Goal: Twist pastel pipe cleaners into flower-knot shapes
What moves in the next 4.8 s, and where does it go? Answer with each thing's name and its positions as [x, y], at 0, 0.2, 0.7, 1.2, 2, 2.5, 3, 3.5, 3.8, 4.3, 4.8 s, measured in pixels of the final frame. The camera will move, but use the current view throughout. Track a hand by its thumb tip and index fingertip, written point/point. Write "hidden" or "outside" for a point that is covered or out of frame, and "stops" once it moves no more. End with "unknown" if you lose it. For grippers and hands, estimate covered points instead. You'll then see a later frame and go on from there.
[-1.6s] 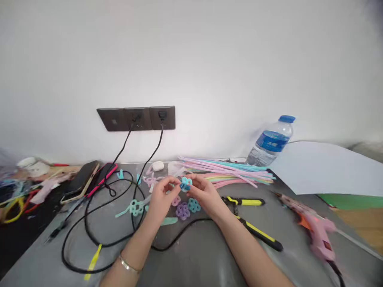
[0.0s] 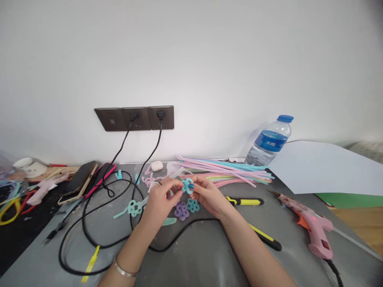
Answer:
left hand: [181, 191]/[185, 189] [183, 192]/[187, 188] [187, 191]/[186, 185] [186, 187]/[179, 185] [184, 184]/[182, 186] [184, 183]/[181, 186] [188, 187]/[188, 190] [191, 190]/[189, 190] [190, 191]/[189, 196] [191, 196]/[190, 202] [188, 188]/[188, 194]
right hand: [189, 184]/[190, 185] [189, 185]/[190, 186] [191, 184]/[193, 186] [190, 186]/[194, 188] [190, 185]/[190, 185] [189, 182]/[186, 180] [189, 188]/[187, 184] [189, 187]/[187, 183] [189, 190]/[188, 187] [190, 195]/[189, 193] [191, 185]/[187, 183]

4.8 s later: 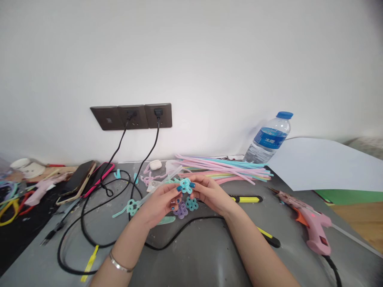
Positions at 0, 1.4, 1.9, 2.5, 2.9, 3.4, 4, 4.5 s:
light blue pipe-cleaner flower knot: [186, 187] [185, 181] [184, 186] [183, 186] [182, 183] [182, 179] [184, 182] [183, 185]
left hand: [186, 187]/[186, 193] [184, 182]/[183, 184] [187, 188]/[185, 189] [185, 184]/[183, 184] [180, 181]/[179, 183] [180, 180]/[181, 177] [185, 185]/[181, 179] [184, 189]/[178, 184]

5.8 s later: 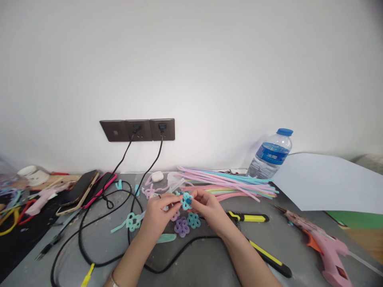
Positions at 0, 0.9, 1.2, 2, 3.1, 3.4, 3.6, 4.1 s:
left hand: [179, 202]/[186, 198] [180, 198]/[182, 199] [183, 198]/[182, 205] [184, 196]/[181, 199] [183, 199]/[184, 200] [182, 201]/[184, 203] [185, 203]/[184, 208] [186, 199]/[183, 202]
right hand: [186, 199]/[190, 203] [188, 196]/[192, 200] [185, 201]/[190, 205] [185, 200]/[187, 194] [191, 194]/[187, 192] [185, 199]/[188, 202] [186, 202]/[188, 206] [187, 200]/[189, 205]

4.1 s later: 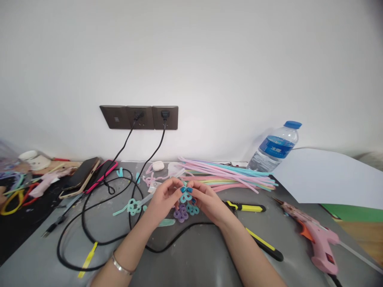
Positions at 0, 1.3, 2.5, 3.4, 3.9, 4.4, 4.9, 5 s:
left hand: [187, 187]/[184, 190] [184, 187]/[183, 189] [185, 194]/[182, 189] [185, 195]/[181, 190] [182, 188]/[177, 184] [186, 191]/[181, 187] [183, 187]/[178, 184] [183, 185]/[177, 183]

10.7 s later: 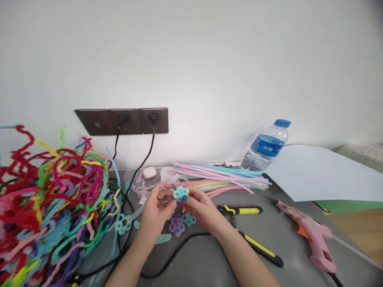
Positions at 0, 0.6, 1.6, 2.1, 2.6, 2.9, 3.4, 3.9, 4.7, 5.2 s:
light blue pipe-cleaner flower knot: [181, 194] [183, 197] [182, 195] [177, 196] [178, 197] [177, 197] [184, 206] [182, 207] [178, 197] [179, 202]
left hand: [179, 200]/[172, 188] [184, 200]/[181, 203] [178, 195]/[179, 197] [177, 196]/[172, 193] [180, 198]/[176, 193] [179, 196]/[177, 197] [185, 206]/[179, 208] [188, 211]/[181, 210] [179, 200]/[173, 196] [179, 204]/[174, 199]
right hand: [181, 195]/[185, 200] [185, 193]/[187, 198] [186, 190]/[184, 194] [191, 185]/[182, 189] [180, 195]/[183, 198] [183, 194]/[182, 199] [188, 201]/[187, 206] [188, 204]/[189, 206] [184, 196]/[183, 197] [180, 209]/[180, 202]

